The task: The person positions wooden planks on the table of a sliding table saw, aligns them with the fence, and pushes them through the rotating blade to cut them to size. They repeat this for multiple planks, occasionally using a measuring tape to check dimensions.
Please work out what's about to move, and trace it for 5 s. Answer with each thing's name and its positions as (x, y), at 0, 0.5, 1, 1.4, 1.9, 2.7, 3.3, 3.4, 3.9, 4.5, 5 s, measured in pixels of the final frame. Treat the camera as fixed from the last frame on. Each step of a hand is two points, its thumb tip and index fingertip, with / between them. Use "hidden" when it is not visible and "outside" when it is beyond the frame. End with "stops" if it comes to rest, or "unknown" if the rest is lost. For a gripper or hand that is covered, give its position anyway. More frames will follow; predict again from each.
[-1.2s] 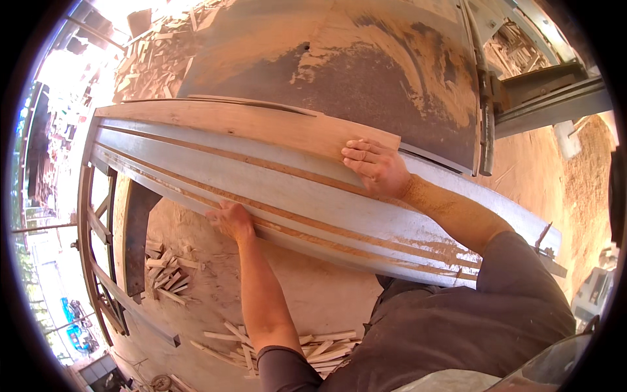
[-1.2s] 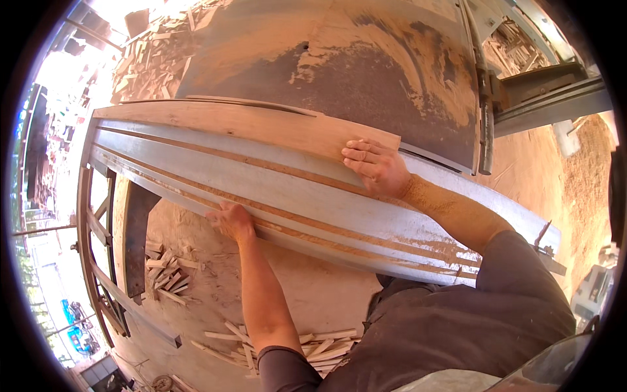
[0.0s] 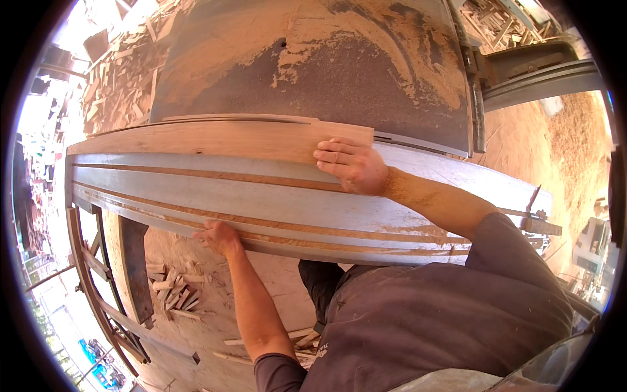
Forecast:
long wooden plank: (223, 140) (215, 138) (205, 139) (200, 136) (186, 140) (146, 161) (165, 163) (163, 163) (164, 162) (139, 153) (121, 216)
thin wooden offcut strip: (223, 117) (219, 116) (211, 116) (207, 115) (192, 118) (158, 110) (197, 99) (197, 98) (181, 68) (84, 118) hidden
metal sliding saw table: (284, 206) (275, 202) (267, 200) (266, 197) (256, 197) (189, 190) stops
left hand: (207, 221)/(193, 235) (201, 217)/(190, 228) (191, 217)/(182, 229) (189, 214)/(177, 223) (180, 216)/(167, 226) (176, 119)/(161, 91) (194, 111)/(202, 92) (192, 109)/(199, 92) (145, 56)/(146, 44) (149, 183)/(134, 192) (196, 264)/(213, 251)
right hand: (336, 167)/(325, 165) (323, 166)/(311, 164) (310, 165)/(296, 160) (302, 163)/(288, 158) (280, 163)/(266, 159) (262, 199)/(244, 178) (260, 200)/(241, 175) (259, 200)/(241, 174) (265, 200)/(248, 174) (261, 197)/(242, 162) (229, 298)/(206, 267)

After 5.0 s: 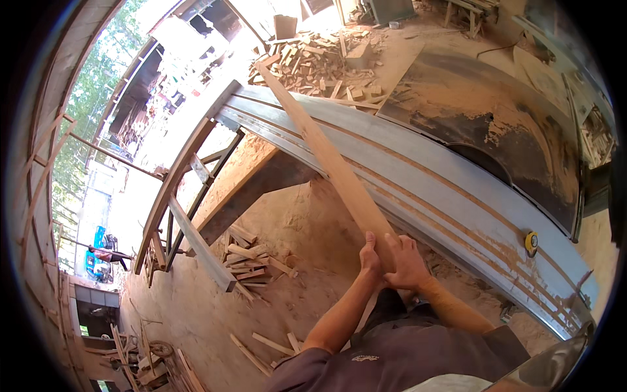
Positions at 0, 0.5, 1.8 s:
long wooden plank: (328, 157) (321, 175) (332, 176)
left hand: (367, 233)/(383, 232) (362, 257)/(382, 252) (369, 237)/(376, 232)
right hand: (386, 271)/(391, 235) (384, 300)/(398, 267) (419, 303)/(426, 267)

